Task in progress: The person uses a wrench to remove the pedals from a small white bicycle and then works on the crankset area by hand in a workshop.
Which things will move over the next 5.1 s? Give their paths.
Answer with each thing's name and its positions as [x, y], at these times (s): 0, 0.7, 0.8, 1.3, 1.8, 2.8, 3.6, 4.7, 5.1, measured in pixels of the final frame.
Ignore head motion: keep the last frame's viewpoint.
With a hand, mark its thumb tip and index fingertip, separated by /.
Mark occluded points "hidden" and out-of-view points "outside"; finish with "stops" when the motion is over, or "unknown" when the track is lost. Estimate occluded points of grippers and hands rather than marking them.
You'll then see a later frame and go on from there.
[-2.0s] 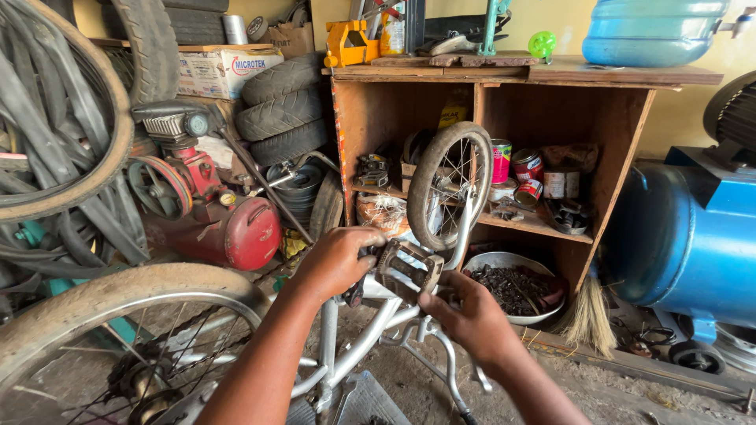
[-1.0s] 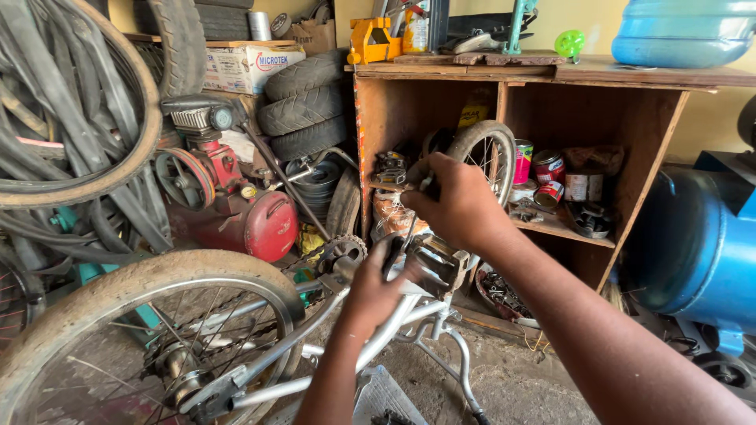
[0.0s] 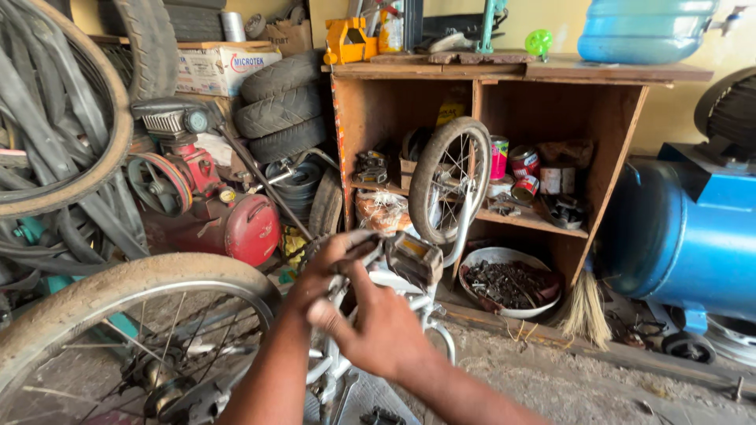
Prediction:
worn metal bicycle pedal: [415, 260] [415, 260] [415, 260] [415, 260] [415, 260] [415, 260] hidden [490, 404] [497, 358]
small silver wrench: hidden hidden hidden hidden hidden [382, 205] [411, 399] [483, 392] [483, 392]
left hand: [370, 247]/[381, 235] [379, 237]/[392, 247] [380, 236]/[392, 248] [378, 237]/[381, 239] [383, 231]/[383, 239] [395, 247]/[389, 232] [396, 261]/[395, 252] [398, 253]/[404, 233] [394, 255]/[398, 231]
right hand: [320, 305]/[340, 276] [409, 291]/[409, 289] [423, 273]/[411, 262] [434, 255]/[433, 251] [444, 220]/[431, 227] [386, 195]/[390, 188] [412, 390]/[412, 383] [489, 414]/[502, 385] [495, 362]/[502, 354]

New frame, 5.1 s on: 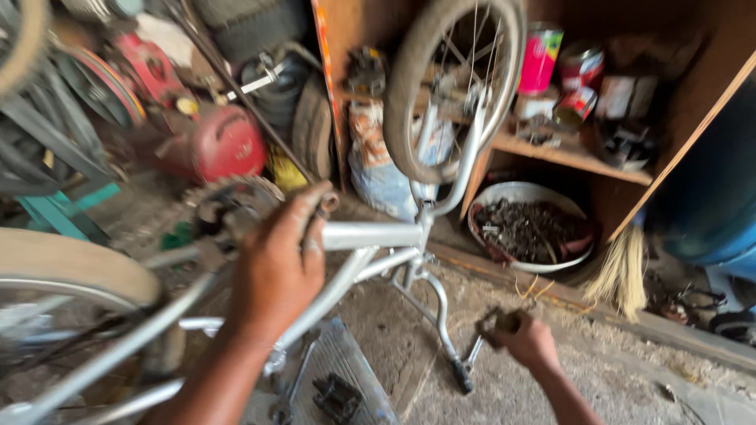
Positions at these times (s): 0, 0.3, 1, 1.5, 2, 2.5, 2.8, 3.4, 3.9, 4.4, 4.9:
worn metal bicycle pedal: [499, 326] [501, 243] [432, 208] [408, 240] [391, 254] [409, 257] [406, 268] [390, 248] [383, 249] [381, 248] [386, 257]
left hand: [318, 223]/[324, 185] [322, 233]/[326, 195] [308, 246]/[302, 168] [310, 241]/[325, 182] [328, 232]/[347, 203] [349, 246]/[357, 211] [389, 284]/[398, 247] [320, 217]/[332, 178] [341, 214]/[364, 199] [355, 210]/[373, 212] [365, 198]/[373, 206]
right hand: [494, 332]/[506, 322] [519, 262]/[518, 241] [396, 263]/[426, 227] [423, 272]/[424, 246] [433, 265]/[417, 251] [462, 263]/[428, 252] [442, 261]/[415, 265] [428, 271]/[424, 245] [408, 278]/[419, 251] [397, 285]/[408, 260] [412, 290]/[408, 263]

